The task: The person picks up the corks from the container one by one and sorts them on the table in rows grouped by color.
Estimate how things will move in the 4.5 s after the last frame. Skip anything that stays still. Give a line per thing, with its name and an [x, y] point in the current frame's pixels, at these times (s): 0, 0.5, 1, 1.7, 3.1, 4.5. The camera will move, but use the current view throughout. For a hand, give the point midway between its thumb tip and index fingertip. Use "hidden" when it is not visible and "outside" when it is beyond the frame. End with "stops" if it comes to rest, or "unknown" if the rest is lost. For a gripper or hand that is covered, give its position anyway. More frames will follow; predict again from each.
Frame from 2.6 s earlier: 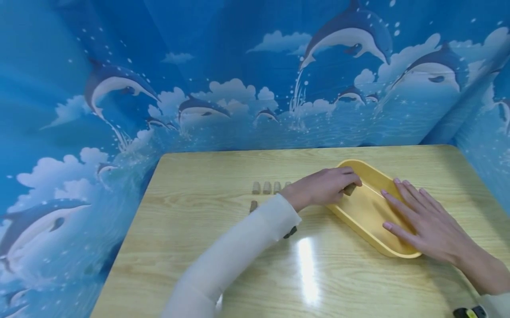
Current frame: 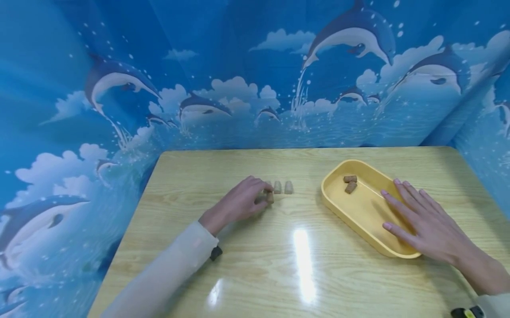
dark brown cork: [270, 197] [266, 204] [265, 206] [265, 207] hidden [265, 206]
left hand: [270, 198] [266, 203] [264, 205] [264, 206] [270, 200] [313, 181]

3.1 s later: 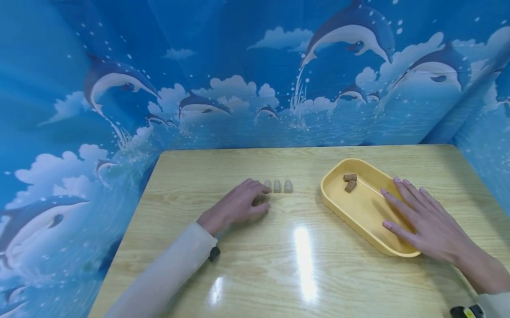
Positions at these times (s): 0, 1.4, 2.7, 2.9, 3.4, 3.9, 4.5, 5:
left hand: [270, 199] [312, 180] [353, 184] [359, 182] [354, 181] [353, 183] [356, 190] [357, 193]

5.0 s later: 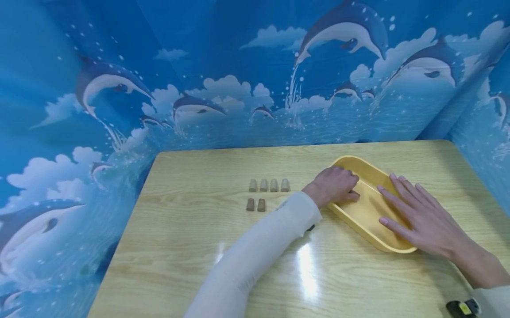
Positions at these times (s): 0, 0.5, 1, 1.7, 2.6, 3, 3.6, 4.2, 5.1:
dark brown cork: [353, 190] [354, 192] [354, 193] [353, 190] [350, 184] [335, 182] [310, 185] [287, 192] [275, 201]
left hand: [354, 191] [354, 194] [356, 197] [354, 194] [354, 189] [339, 186] [313, 188] [290, 194] [278, 203]

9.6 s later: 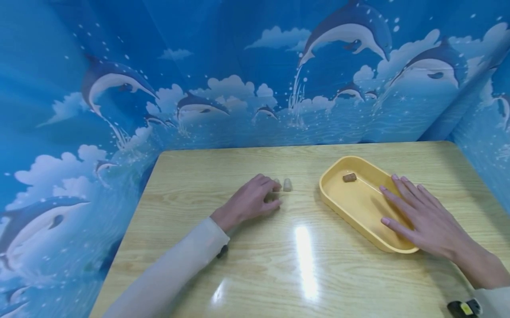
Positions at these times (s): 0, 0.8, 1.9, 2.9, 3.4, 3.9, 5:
dark brown cork: [349, 178] [349, 178] [349, 178] hidden hidden hidden [356, 190]
left hand: [281, 196] [302, 183] [346, 173] [360, 175] [356, 178] [354, 181] [361, 191]

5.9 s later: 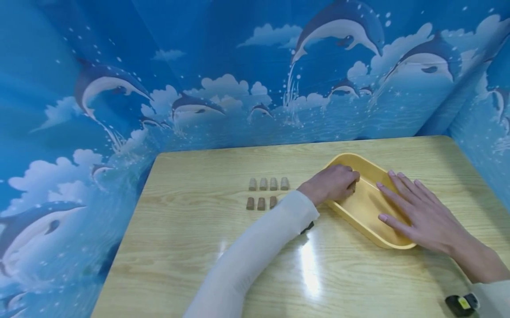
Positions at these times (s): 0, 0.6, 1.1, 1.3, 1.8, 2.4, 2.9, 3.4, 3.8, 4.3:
dark brown cork: [352, 185] [355, 183] [347, 178] [342, 177] [324, 175] [308, 177] [297, 182] [289, 190] [285, 196] [285, 201]
left hand: [354, 187] [357, 185] [350, 182] [345, 182] [326, 179] [310, 180] [299, 186] [291, 194] [287, 197] [288, 202]

